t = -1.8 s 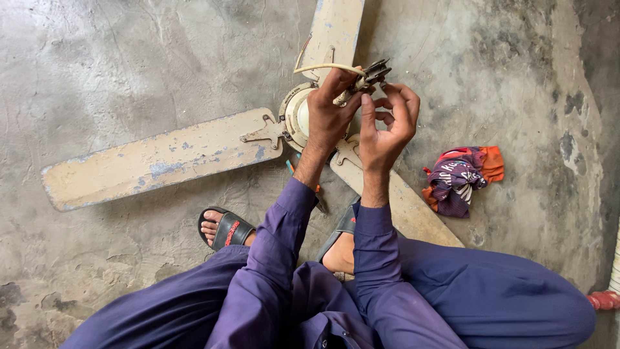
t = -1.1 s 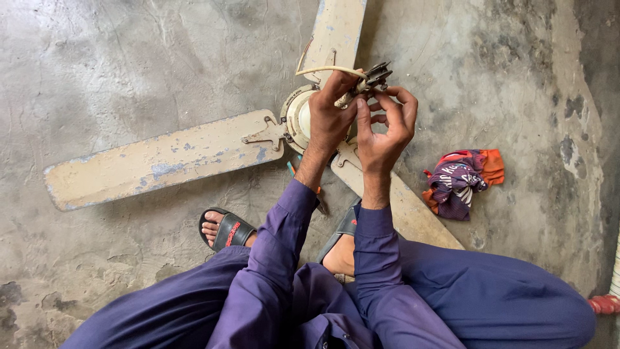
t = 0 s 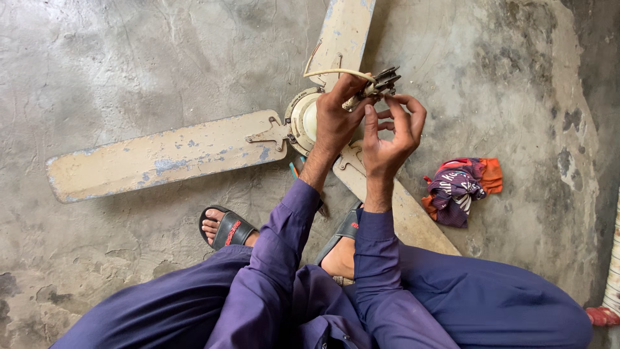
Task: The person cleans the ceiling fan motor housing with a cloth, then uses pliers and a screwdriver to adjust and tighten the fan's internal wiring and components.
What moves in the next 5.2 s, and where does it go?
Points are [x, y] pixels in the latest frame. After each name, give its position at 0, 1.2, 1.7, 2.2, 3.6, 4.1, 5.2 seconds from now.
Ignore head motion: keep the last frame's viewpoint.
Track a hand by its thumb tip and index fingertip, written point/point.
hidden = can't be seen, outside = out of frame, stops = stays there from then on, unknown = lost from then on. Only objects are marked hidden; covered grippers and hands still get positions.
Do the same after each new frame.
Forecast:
left hand: [370, 98]/[366, 78] [371, 92]/[380, 75] [369, 88]/[377, 74] [368, 89]/[380, 75] [367, 86]/[373, 67] stops
right hand: [367, 105]/[382, 93] [373, 99]/[385, 88] [377, 93]/[376, 94] [376, 98]/[373, 93] [378, 93]/[372, 95] [375, 91]/[375, 87] [376, 89]/[370, 96]

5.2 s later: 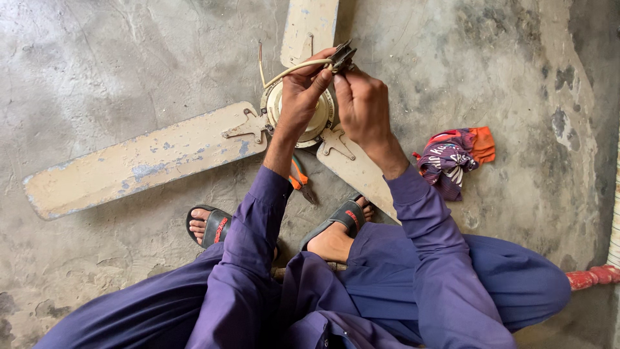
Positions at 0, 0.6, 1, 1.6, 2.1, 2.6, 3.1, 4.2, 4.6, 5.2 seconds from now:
orange and teal pliers: [300, 180] [300, 180] [300, 180] [293, 174] [320, 172] [373, 119] [383, 124] [382, 96] [380, 100] [381, 94]
left hand: [331, 73]/[335, 52] [333, 73]/[337, 50] [332, 73]/[335, 51] [333, 71]/[335, 50] [321, 119]/[311, 100] [373, 120]/[377, 109] [335, 98]/[312, 62] [336, 72]/[331, 46] stops
right hand: [339, 73]/[335, 81] [338, 72]/[332, 87] [338, 73]/[333, 78] [293, 191]/[302, 169] [331, 175]/[336, 168] [372, 159]/[375, 128] [387, 148]/[372, 150] [404, 107]/[405, 97] [379, 132]/[385, 111] [394, 117]/[394, 95]

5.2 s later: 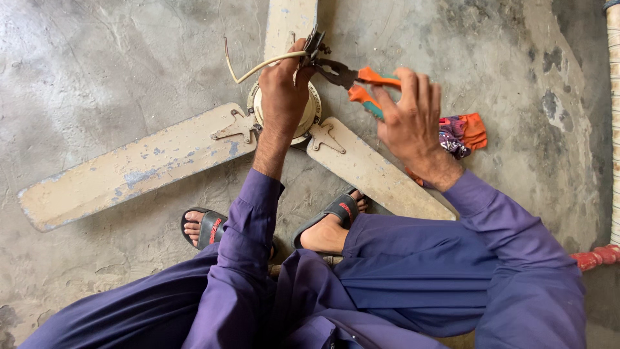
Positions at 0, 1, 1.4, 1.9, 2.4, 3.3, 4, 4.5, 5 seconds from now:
orange and teal pliers: [358, 83] [363, 84] [360, 82] [360, 83] [360, 80] [359, 86] [297, 187] [286, 187] [286, 187]
left hand: [313, 66]/[304, 41] [315, 65]/[306, 40] [316, 65]/[306, 41] [315, 64]/[305, 41] [316, 64]/[306, 40] [317, 65]/[307, 40] [315, 75]/[299, 43] [303, 54]/[292, 20] [302, 66]/[301, 44]
right hand: [375, 106]/[373, 85] [391, 91]/[385, 77] [386, 97]/[379, 81] [372, 110]/[370, 90] [389, 95]/[384, 84] [370, 113]/[374, 96] [305, 198]/[304, 188] [296, 162]/[298, 155] [295, 167]/[294, 163]

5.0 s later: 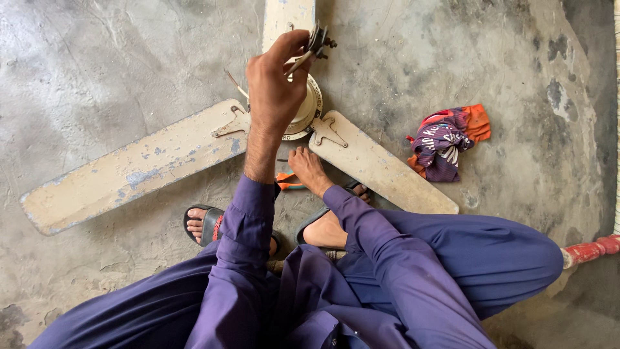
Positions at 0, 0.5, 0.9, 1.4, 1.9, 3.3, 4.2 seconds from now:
fan downrod with metal mounting clamp: [317, 41] [319, 34] [320, 36] [320, 31] [320, 31] [317, 28] [316, 25]
green-handled screwdriver: [289, 160] [315, 161] [350, 162] [376, 157] [373, 158] [373, 127] [373, 124]
left hand: [308, 58]/[306, 35] [338, 73]/[306, 40] [329, 64]/[302, 50] [352, 115]/[374, 88] [350, 84]/[359, 67] [319, 37]/[321, 6] [320, 36]/[321, 6]
right hand: [299, 160]/[298, 156] [298, 149]/[295, 144] [368, 163]/[346, 160] [361, 133]/[355, 132] [365, 134]/[360, 136] [389, 166]/[396, 143] [390, 165]/[396, 142]

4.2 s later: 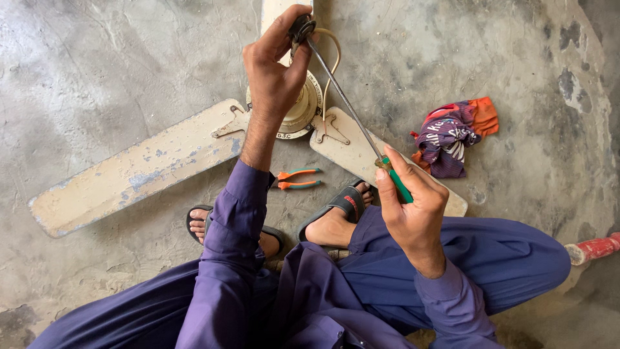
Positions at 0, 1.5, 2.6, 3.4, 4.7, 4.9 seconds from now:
green-handled screwdriver: [362, 128] [369, 117] [377, 106] [378, 108] [370, 112] [369, 109]
right hand: [381, 170]/[387, 147] [394, 153]/[388, 135] [403, 147]/[420, 136] [402, 149]/[419, 139] [392, 152]/[411, 141] [391, 150]/[409, 140]

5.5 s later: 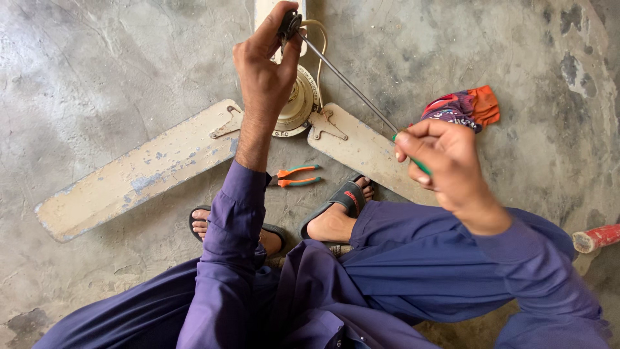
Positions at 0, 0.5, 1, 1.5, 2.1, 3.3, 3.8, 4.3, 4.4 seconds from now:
right hand: [403, 140]/[403, 143] [396, 140]/[413, 128] [397, 137]/[410, 125] [389, 141]/[404, 131] [401, 132]/[417, 117] [399, 133]/[412, 122] [405, 129]/[417, 115] [397, 138]/[400, 132] [398, 137]/[405, 130]

